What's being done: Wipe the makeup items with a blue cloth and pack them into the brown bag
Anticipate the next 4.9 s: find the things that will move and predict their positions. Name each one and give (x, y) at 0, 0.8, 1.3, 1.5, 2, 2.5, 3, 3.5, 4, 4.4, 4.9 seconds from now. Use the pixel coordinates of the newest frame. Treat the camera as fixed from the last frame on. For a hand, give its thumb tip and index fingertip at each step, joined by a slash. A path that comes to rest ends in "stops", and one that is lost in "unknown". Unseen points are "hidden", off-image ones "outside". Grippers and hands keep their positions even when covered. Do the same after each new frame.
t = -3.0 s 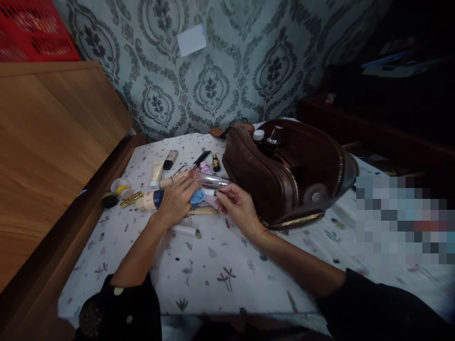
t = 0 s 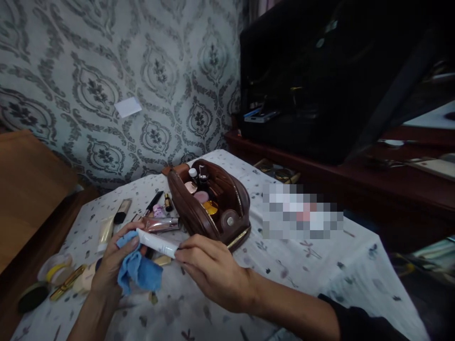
blue cloth: (138, 268) (184, 225) (184, 228) (183, 227) (184, 226) (184, 230) (182, 236) (182, 235) (183, 242) (158, 242) (136, 256)
slim white tube: (159, 244) (218, 176) (203, 174) hidden hidden hidden (198, 185) stops
left hand: (143, 236)/(138, 228) (192, 203)/(198, 203) (190, 208)/(197, 205) (190, 208)/(197, 205) (190, 209)/(197, 205) (190, 210)/(198, 204) (187, 215)/(195, 204) (186, 218)/(195, 203) (185, 223)/(192, 203) (157, 220)/(158, 203) (135, 243)/(143, 239)
right hand: (184, 259)/(176, 263) (236, 170)/(238, 164) (204, 170)/(200, 170) (199, 171)/(196, 170) (193, 175)/(189, 175) (196, 179)/(193, 179) (210, 198)/(220, 206) unknown

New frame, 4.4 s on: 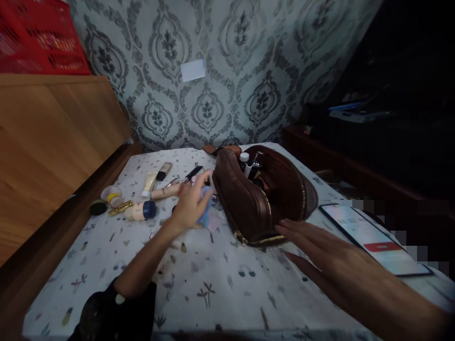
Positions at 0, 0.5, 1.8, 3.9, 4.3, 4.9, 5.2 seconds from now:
blue cloth: (205, 207) (177, 211) (189, 211) (180, 224) (198, 232) (196, 230) (190, 228)
pink tube with silver cap: (213, 221) (213, 221) (204, 223) (193, 215) (206, 207) (204, 211) (198, 211)
left hand: (210, 189)/(212, 174) (180, 200)/(184, 200) (197, 208)/(194, 206) (174, 192)/(182, 201) (204, 214)/(204, 223) (199, 213)/(200, 218) (197, 208)/(197, 201)
right hand: (288, 252)/(270, 232) (261, 266)/(239, 253) (207, 234)/(202, 211) (202, 225)/(198, 224) (202, 222)/(202, 223) (200, 222)/(201, 225) (199, 227)/(196, 226)

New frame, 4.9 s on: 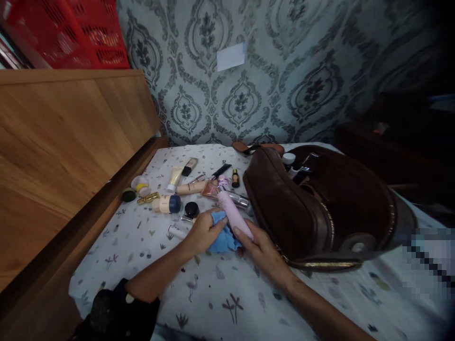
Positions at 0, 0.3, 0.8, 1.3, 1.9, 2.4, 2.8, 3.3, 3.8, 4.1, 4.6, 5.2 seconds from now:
blue cloth: (224, 235) (219, 233) (217, 231) (214, 230) (198, 217) (177, 207) (146, 200) (145, 204) (145, 205) (140, 205) (180, 244) (196, 245)
pink tube with silver cap: (234, 215) (229, 215) (230, 218) (231, 224) (225, 226) (224, 224) (226, 222) (230, 217) (233, 222) stops
small jar with yellow lid: (142, 189) (142, 189) (142, 189) (142, 189) (142, 189) (142, 189) hidden hidden hidden (141, 189) (190, 223) (206, 237)
left hand: (229, 217)/(229, 222) (230, 212)/(226, 203) (225, 206)/(220, 216) (218, 208)/(215, 216) (199, 196)/(203, 198) (170, 190)/(172, 189) (151, 184)/(148, 188) (150, 188)/(145, 188) (145, 191)/(143, 186) (145, 188)/(142, 183) (192, 224)/(194, 217) (210, 218)/(208, 216)
right hand: (231, 228)/(229, 230) (229, 234)/(225, 231) (229, 235)/(228, 232) (231, 231)/(227, 221) (231, 233)/(228, 221) (231, 240)/(225, 224) (234, 242)/(225, 225) (231, 244)/(223, 232) (191, 253)/(182, 248) (204, 234)/(187, 231) (196, 241)/(192, 219) (199, 254)/(203, 228)

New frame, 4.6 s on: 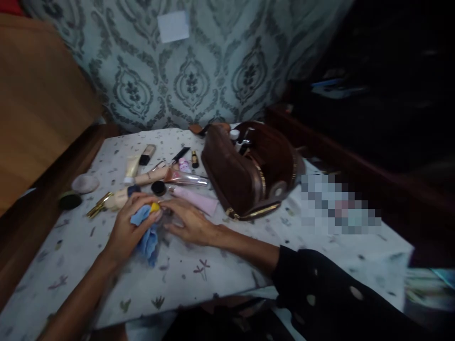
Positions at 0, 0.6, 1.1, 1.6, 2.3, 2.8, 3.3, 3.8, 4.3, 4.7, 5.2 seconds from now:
blue cloth: (146, 232) (163, 227) (174, 228) (165, 227) (172, 220) (176, 213) (173, 207) (163, 211) (176, 215) (164, 213) (173, 223)
small jar with yellow lid: (155, 209) (175, 218) (183, 223) (178, 222) (188, 210) (183, 224) (182, 208) (179, 207) (184, 213) (178, 215) (184, 211)
left hand: (156, 210)/(158, 202) (173, 199)/(172, 198) (189, 226)/(187, 203) (172, 222)/(180, 202) (174, 221)/(186, 211) (177, 208)/(181, 199) (181, 211)/(178, 193) (165, 202)/(171, 202) (180, 222)/(179, 201) (163, 198)/(169, 207) (172, 204)/(176, 216)
right hand: (164, 224)/(156, 205) (169, 235)/(170, 210) (174, 233)/(176, 226) (172, 238)/(168, 215) (178, 221)/(176, 210) (176, 233)/(172, 214) (176, 220)/(171, 202) (178, 214)/(175, 197) (180, 205)/(181, 213) (175, 223)/(177, 211) (180, 220)/(179, 203)

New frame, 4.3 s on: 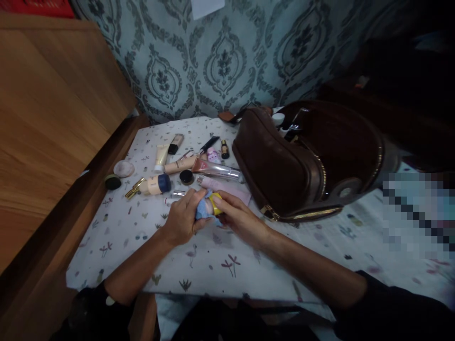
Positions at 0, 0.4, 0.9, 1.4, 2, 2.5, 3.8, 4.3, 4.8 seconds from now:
blue cloth: (205, 207) (193, 203) (202, 215) (218, 206) (308, 188) (347, 202) (302, 179) (294, 183) (297, 182)
small jar with yellow lid: (215, 206) (208, 207) (217, 204) (261, 208) outside hidden (427, 123) (340, 171) (323, 176)
left hand: (210, 215)/(208, 193) (193, 188)/(197, 198) (202, 195)/(204, 208) (221, 181)/(219, 197) (329, 144)/(306, 169) (385, 150)/(346, 163) (290, 197)/(328, 193) (290, 201)/(334, 196) (294, 200)/(337, 195)
right hand: (211, 197)/(210, 205) (205, 215)/(206, 203) (209, 213)/(209, 195) (258, 221)/(255, 190) (405, 198)/(432, 131) (434, 206)/(426, 142) (361, 149)/(364, 125) (317, 183)/(308, 177) (307, 185)/(297, 181)

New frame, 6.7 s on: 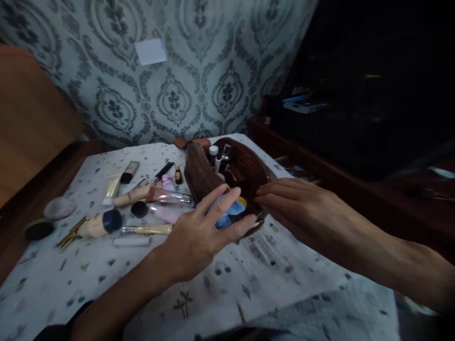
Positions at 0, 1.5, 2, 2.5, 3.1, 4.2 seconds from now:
blue cloth: (229, 213) (127, 209) (143, 229) (148, 226) (153, 222) (158, 228)
pink tube with silver cap: (167, 215) (164, 216) (167, 233) (168, 239) (170, 236) (162, 212)
left hand: (215, 224)/(248, 217) (123, 199)/(126, 191) (145, 211)/(145, 220) unknown

